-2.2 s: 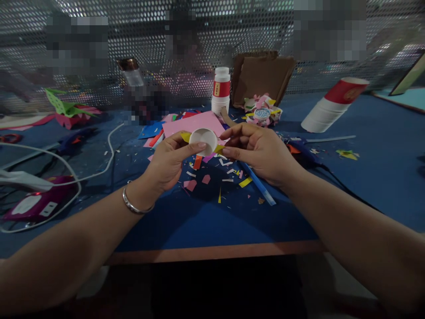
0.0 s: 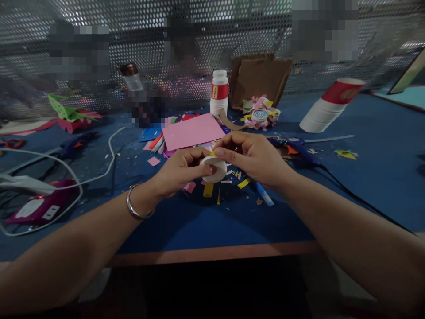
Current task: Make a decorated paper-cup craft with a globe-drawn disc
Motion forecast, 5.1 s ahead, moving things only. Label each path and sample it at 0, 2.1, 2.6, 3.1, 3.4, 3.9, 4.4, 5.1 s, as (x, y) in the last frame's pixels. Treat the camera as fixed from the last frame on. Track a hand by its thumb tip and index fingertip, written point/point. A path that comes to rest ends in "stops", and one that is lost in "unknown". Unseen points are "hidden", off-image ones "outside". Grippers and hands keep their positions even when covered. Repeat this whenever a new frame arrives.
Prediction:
white cup base with yellow paper strips: (213, 168) hidden (262, 100) stops
pink paper sheet: (193, 131) (196, 130) (194, 130) (192, 123) (193, 123) (193, 123) (190, 122) (190, 122)
small pale pink paper strip: hidden hidden hidden hidden (164, 136) (170, 138) (146, 122) hidden
left hand: (222, 171)/(217, 166) (177, 146)/(180, 138) (178, 150)/(178, 138) (171, 137)/(173, 137) (168, 137)/(173, 135) (175, 145)/(173, 138) (139, 125)/(136, 125) (155, 146)/(155, 142)

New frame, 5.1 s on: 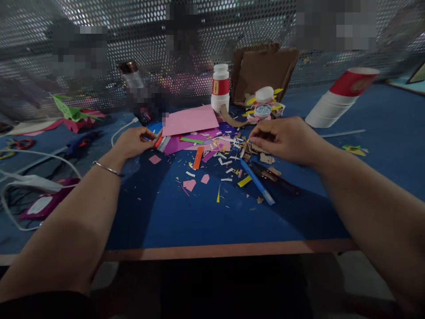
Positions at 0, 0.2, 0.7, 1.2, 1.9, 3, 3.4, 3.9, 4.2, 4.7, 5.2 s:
thin yellow paper sliver: (248, 141) (248, 141) (250, 139) (253, 133) (253, 133) (253, 133) hidden hidden hidden hidden hidden
red and white paper cup: (221, 87) (221, 87) (221, 87) (221, 87) (223, 84) (231, 96) (236, 103) (230, 141) (220, 144) (229, 131) (221, 150)
red and white paper cup: hidden hidden hidden hidden hidden hidden hidden hidden (203, 157) (176, 147) (168, 146)
left hand: (157, 144)/(156, 140) (160, 140)/(159, 136) (166, 140)/(162, 130) (195, 116)/(195, 101) (228, 89)/(218, 77) unknown
right hand: (253, 140)/(252, 142) (253, 142)/(252, 143) (255, 140)/(255, 142) (259, 134)/(260, 137) (259, 135)/(260, 138) (257, 136)/(261, 140) (255, 121)/(258, 108) (237, 139)/(243, 131) (230, 144)/(245, 145) (241, 137)/(254, 136) (231, 160)/(245, 149)

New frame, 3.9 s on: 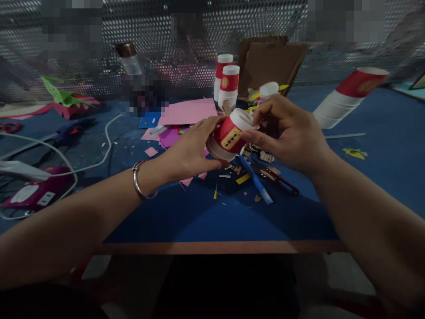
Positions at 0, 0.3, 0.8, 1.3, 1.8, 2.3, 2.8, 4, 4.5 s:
red and white paper cup: (230, 136) (219, 138) (230, 125) (220, 145) (209, 144) (209, 143) (216, 143) (222, 123) (220, 121)
red and white paper cup: hidden (202, 152) (173, 140) (164, 138) stops
dark red-handled scissors: (277, 179) (277, 179) (277, 179) (277, 179) (277, 179) (279, 177) (273, 159) (235, 158) (241, 153)
left hand: (224, 164)/(236, 121) (205, 163)/(220, 132) (179, 157)/(175, 130) (223, 167)/(222, 122) (217, 161)/(203, 128) (219, 160)/(203, 122) (219, 160)/(202, 126) (219, 143)/(206, 119) (222, 145)/(200, 121)
right hand: (238, 134)/(245, 126) (231, 139)/(246, 141) (243, 132)/(256, 132) (230, 156)/(246, 145) (258, 170)/(270, 170) (264, 167)/(272, 168) (268, 143)/(283, 147) (221, 156)/(237, 157) (223, 145)/(238, 150)

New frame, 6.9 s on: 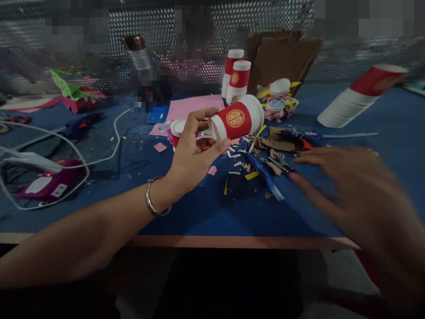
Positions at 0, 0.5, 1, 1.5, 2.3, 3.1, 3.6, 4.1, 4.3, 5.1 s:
red and white paper cup: (237, 120) (235, 127) (232, 125) (236, 124) (236, 124) (247, 126) stops
dark red-handled scissors: (292, 174) (297, 168) (247, 140) (255, 145) (257, 146) (268, 148) (269, 147) (268, 150) (266, 151) (261, 153)
left hand: (235, 143)/(215, 115) (229, 138)/(217, 122) (231, 143)/(216, 122) (238, 143)/(214, 126) (237, 147)/(214, 125) (245, 156)/(223, 133) (240, 145)/(220, 133) (242, 144)/(218, 140) (243, 143)/(222, 135) (243, 142)/(223, 139)

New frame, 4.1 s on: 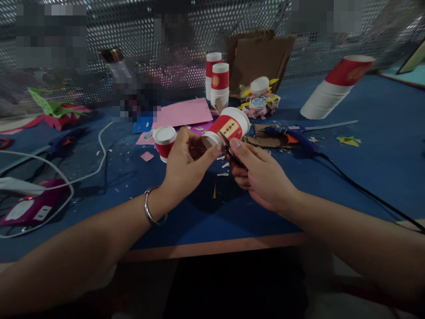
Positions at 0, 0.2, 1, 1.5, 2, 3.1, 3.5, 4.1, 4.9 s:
red and white paper cup: (226, 129) (228, 129) (229, 129) (231, 126) (230, 124) (232, 125) (234, 129) (234, 121) (233, 121)
left hand: (224, 146)/(202, 144) (225, 145)/(205, 139) (225, 144)/(206, 143) (226, 146)/(210, 139) (224, 145)/(209, 137) (221, 140)/(208, 138) (228, 159)/(214, 142) (222, 144)/(208, 131) unknown
right hand: (225, 135)/(231, 154) (222, 137)/(230, 153) (225, 139)/(232, 157) (226, 141)/(233, 162) (227, 144)/(235, 165) (228, 144)/(238, 164) (228, 146)/(237, 169) (227, 144)/(233, 164) (227, 148)/(237, 168)

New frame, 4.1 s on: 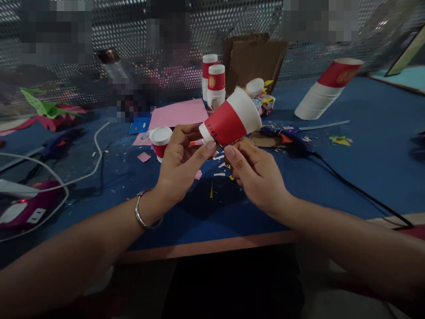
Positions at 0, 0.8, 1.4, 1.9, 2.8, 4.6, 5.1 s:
right hand: (222, 144)/(229, 164) (222, 148)/(233, 168) (222, 145)/(234, 166) (225, 143)/(232, 165) (223, 144)/(231, 166) (226, 138)/(229, 161) (230, 138)/(234, 163)

